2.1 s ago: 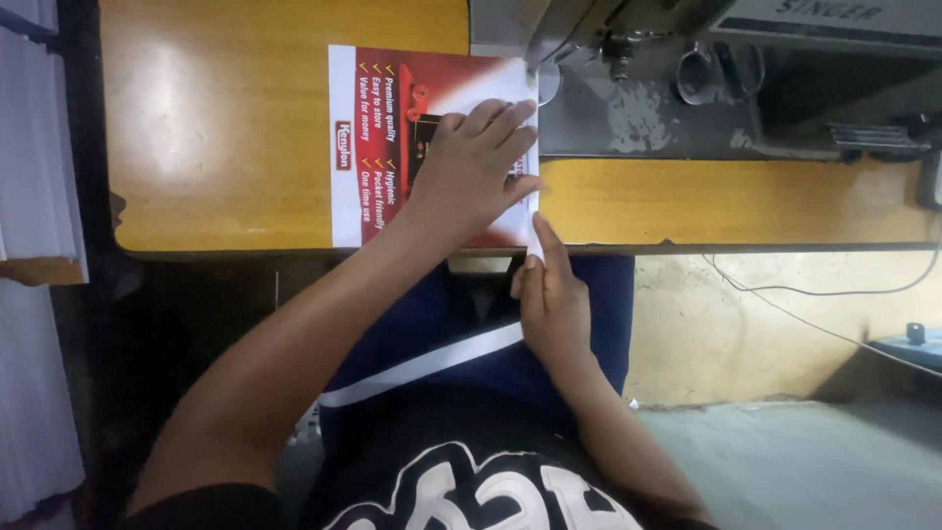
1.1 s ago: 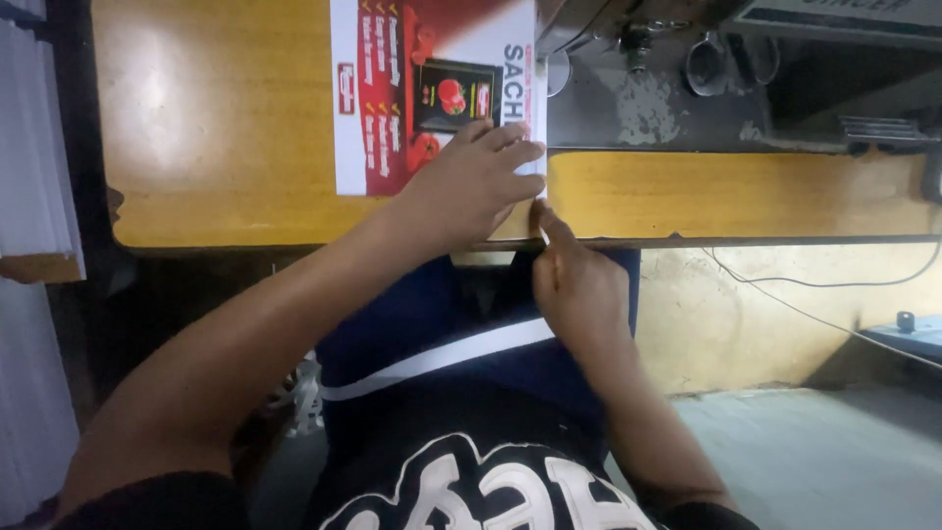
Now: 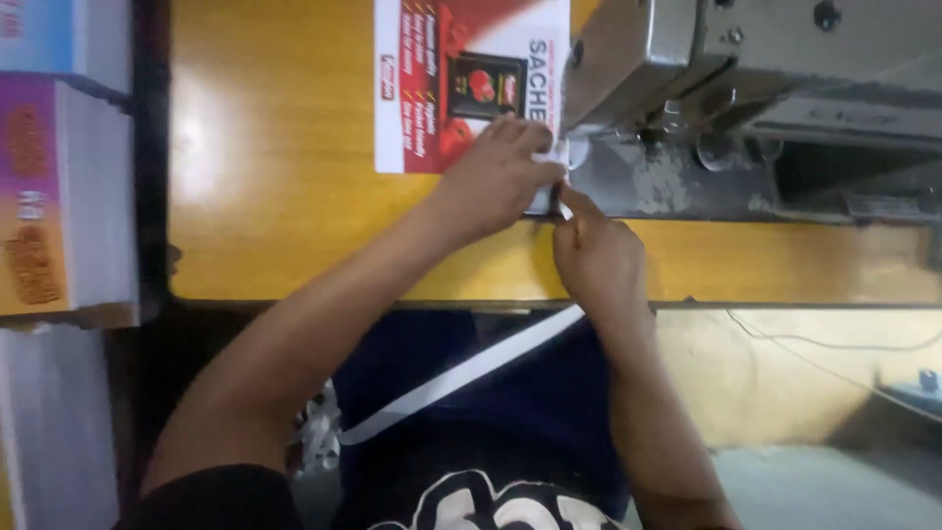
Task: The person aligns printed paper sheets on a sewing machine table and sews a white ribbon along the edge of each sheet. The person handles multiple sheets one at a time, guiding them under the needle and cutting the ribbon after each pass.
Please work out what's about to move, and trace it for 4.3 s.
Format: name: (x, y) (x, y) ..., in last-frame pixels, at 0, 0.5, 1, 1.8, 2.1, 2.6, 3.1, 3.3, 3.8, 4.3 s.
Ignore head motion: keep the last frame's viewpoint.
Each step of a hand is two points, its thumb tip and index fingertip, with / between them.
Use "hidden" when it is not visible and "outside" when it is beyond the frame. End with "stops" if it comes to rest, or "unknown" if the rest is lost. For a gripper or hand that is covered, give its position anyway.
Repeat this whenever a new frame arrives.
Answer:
yellow and blue Zesta printed sheet: (35, 32) (35, 32) (35, 32) outside outside (467, 293) (475, 290) stops
long white ribbon: (565, 211) (561, 267) (566, 267) (561, 263) (562, 270) (568, 297) (571, 326) (569, 325) (568, 313) (567, 312)
left hand: (539, 179)/(557, 176) (567, 233)/(568, 213) (516, 282)/(530, 267) (47, 4)/(62, 28) outside (550, 349)/(547, 352) (557, 322)/(547, 289) (547, 285)/(536, 268) (554, 269)/(569, 249) (555, 269)/(570, 243)
right hand: (572, 225)/(563, 190) (566, 318)/(558, 277) (564, 351)/(567, 307) (563, 352)/(566, 306) (565, 356)/(567, 310) (565, 360)/(562, 312) (577, 358)/(571, 313) (572, 358)/(572, 315) (572, 364)/(565, 323) (568, 361)/(563, 320)

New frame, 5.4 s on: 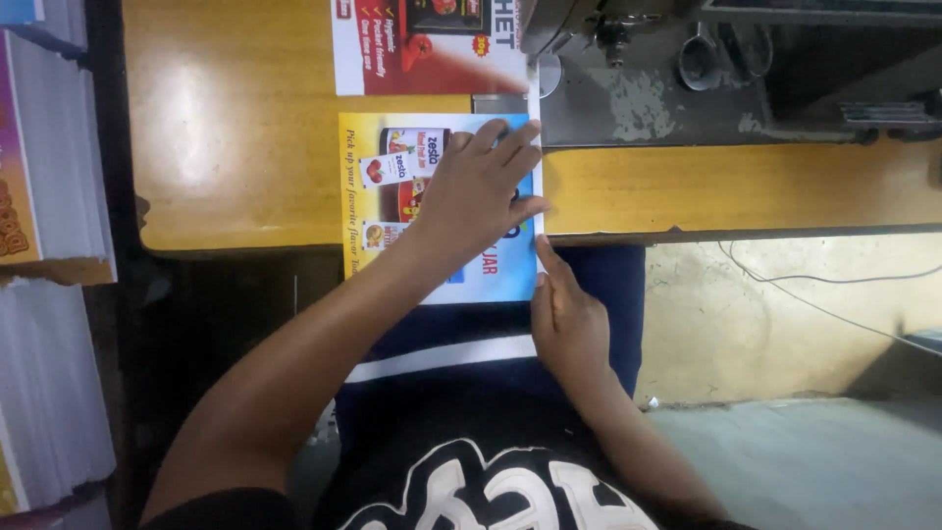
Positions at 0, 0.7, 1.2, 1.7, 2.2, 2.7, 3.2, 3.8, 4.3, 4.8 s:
yellow and blue Zesta printed sheet: (439, 208) (435, 171) (436, 162) (436, 162) (435, 132) (433, 111) (432, 108) (431, 79) (428, 42) (426, 25)
long white ribbon: (539, 231) (537, 207) (538, 253) (537, 242) (536, 232) (541, 232) (538, 232) (539, 208) (538, 161) (536, 130)
left hand: (552, 202)/(538, 156) (553, 167)/(536, 119) (542, 169)/(537, 145) (549, 220)/(537, 171) (547, 189)/(535, 139) (541, 170)/(539, 135) (542, 194)/(541, 160) (519, 186)/(535, 173) (508, 132)/(527, 130) (509, 101)/(529, 95)
right hand: (543, 285)/(536, 247) (545, 244)/(537, 206) (540, 275)/(548, 230) (544, 287)/(531, 242) (541, 258)/(535, 211) (546, 257)/(544, 218) (545, 273)/(542, 222) (542, 232)/(533, 189) (544, 174)/(535, 135) (544, 143)/(533, 107)

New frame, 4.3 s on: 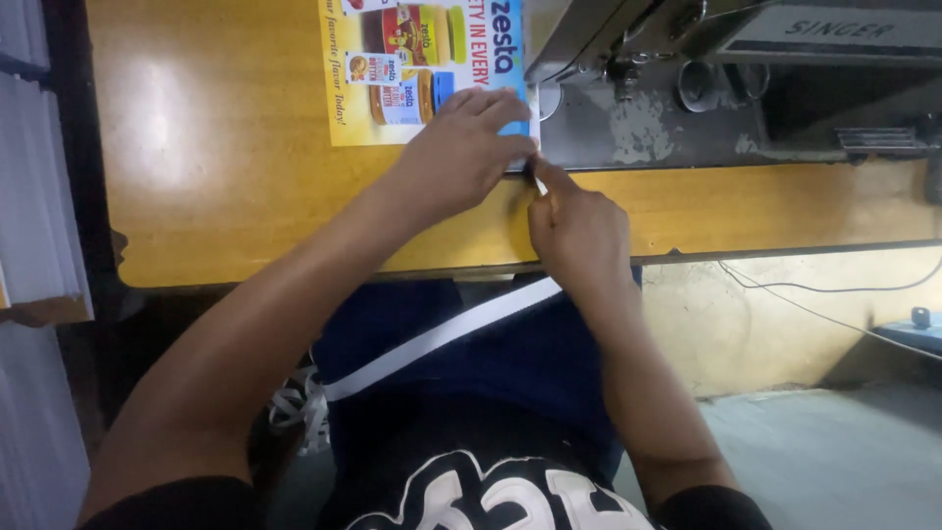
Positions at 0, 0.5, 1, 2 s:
long white ribbon: (540, 185) (538, 154) (541, 227) (544, 254)
left hand: (510, 156)/(529, 154) (511, 125)/(531, 119) (522, 179)/(543, 164) (558, 229)/(551, 185)
right hand: (548, 200)/(537, 159) (547, 167)/(535, 129) (557, 272)/(544, 228) (545, 311)/(543, 264)

